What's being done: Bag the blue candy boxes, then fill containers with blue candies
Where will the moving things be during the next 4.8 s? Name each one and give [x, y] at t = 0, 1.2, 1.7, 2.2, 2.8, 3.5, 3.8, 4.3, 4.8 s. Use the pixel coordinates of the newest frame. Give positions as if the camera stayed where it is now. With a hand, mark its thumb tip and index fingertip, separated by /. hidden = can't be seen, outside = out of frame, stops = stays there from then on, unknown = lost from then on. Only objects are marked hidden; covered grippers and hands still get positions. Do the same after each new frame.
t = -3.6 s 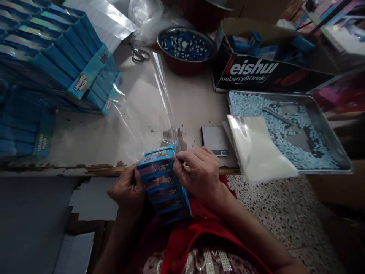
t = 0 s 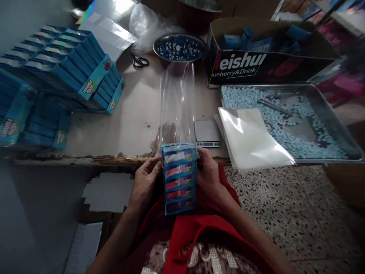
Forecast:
blue candy display box: [180, 179] [168, 176] [163, 174] [165, 174] [164, 175] [165, 176] [171, 182] [176, 180] [171, 177]
clear plastic bag: [178, 110] [167, 115] [166, 113] [162, 111] [159, 111] [162, 118] [175, 124] [178, 169] [171, 170]
left hand: [164, 164]/[164, 159] [154, 158]/[153, 155] [151, 166]/[147, 162] [150, 161]/[146, 160] [148, 159]/[146, 159] [153, 163]/[150, 168] [161, 167]/[157, 173] [164, 195]/[164, 195] [162, 208]/[157, 187]
right hand: [193, 164]/[193, 152] [188, 155]/[185, 155] [185, 166]/[184, 163] [183, 159]/[182, 160] [182, 156]/[182, 160] [183, 158]/[186, 164] [191, 170]/[196, 179] [200, 196]/[205, 203] [190, 206]/[187, 184]

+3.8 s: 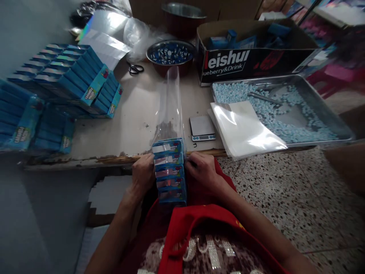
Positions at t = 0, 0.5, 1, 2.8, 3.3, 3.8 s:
blue candy display box: [170, 172] [175, 171] [169, 167] outside hidden outside
clear plastic bag: [169, 118] [176, 161] [169, 160] outside hidden outside
left hand: [160, 160]/[157, 167] [165, 188]/[165, 188] [164, 198]/[158, 180] outside unknown
right hand: [188, 160]/[193, 168] [199, 184]/[205, 191] [190, 194]/[185, 173] outside/[5, 94] outside [138, 174]/[132, 167]

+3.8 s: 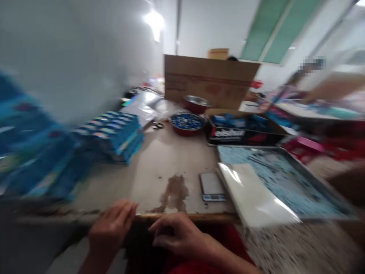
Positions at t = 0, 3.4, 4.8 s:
blue candy display box: [119, 131] [184, 209] [182, 233]
clear plastic bag: hidden [197, 148] [190, 169]
left hand: [150, 209]/[150, 206] [180, 236]/[174, 217] [177, 184]/[175, 187]
right hand: [158, 246]/[152, 233] [194, 166]/[197, 166] [200, 189]/[198, 192]

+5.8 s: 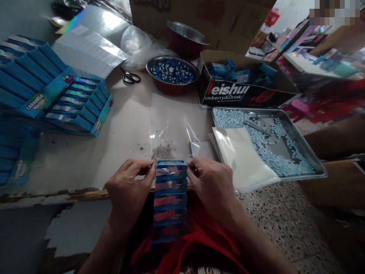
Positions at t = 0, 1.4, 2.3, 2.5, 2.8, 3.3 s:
blue candy display box: [171, 200] [171, 203] [179, 212] [178, 209] [176, 208] [172, 211]
clear plastic bag: [174, 131] [170, 149] [179, 160] [178, 159] [177, 164] [171, 199]
left hand: [153, 165]/[153, 164] [154, 192]/[156, 191] [159, 206]/[160, 202] [160, 207]/[158, 200] [161, 203]/[160, 205] [159, 251]/[158, 247]
right hand: [189, 164]/[191, 171] [193, 198]/[189, 201] [199, 204]/[197, 202] [198, 205]/[198, 202] [200, 201]/[201, 211] [203, 238]/[211, 246]

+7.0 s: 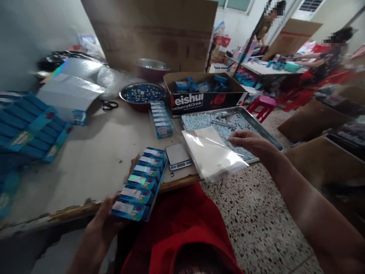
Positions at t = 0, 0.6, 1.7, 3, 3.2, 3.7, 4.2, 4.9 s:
blue candy display box: hidden [137, 206] [140, 196] [120, 190] [121, 191] [129, 192] [133, 192] [133, 197]
clear plastic bag: [214, 152] [120, 153] [144, 153] [129, 146] [129, 151] [133, 152] [129, 145] [136, 148]
right hand: [230, 139]/[231, 141] [126, 150]/[129, 152] [162, 161]/[163, 164] [153, 167]/[151, 170] [155, 173]/[149, 169] [153, 177]/[144, 173] [154, 172]/[153, 173] [155, 183]/[152, 182]

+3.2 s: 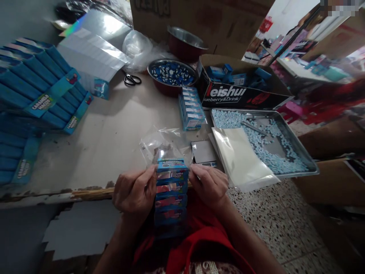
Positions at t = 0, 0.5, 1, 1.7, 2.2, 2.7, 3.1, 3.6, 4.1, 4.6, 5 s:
blue candy display box: [171, 198] [170, 196] [169, 196] [168, 199] [167, 201] [167, 200] [170, 199] [168, 203] [165, 209] [167, 188] [166, 172]
clear plastic bag: [167, 143] [166, 144] [161, 134] [168, 140] [167, 139] [164, 155] [170, 154] [166, 162] [164, 197] [167, 185] [166, 170]
left hand: [152, 172]/[154, 169] [151, 168]/[144, 167] [152, 173]/[152, 169] [150, 177]/[150, 176] [150, 180]/[149, 183] [150, 198]/[150, 198] [150, 196]/[153, 194] [153, 217]/[153, 217] unknown
right hand: [191, 174]/[188, 170] [188, 178]/[183, 173] [187, 171]/[186, 172] [187, 184]/[187, 184] [185, 182]/[187, 191] [187, 191]/[192, 200] [190, 196]/[190, 202] [192, 211]/[197, 218] [197, 239]/[201, 237] [180, 224]/[186, 192] [178, 206]/[179, 193]

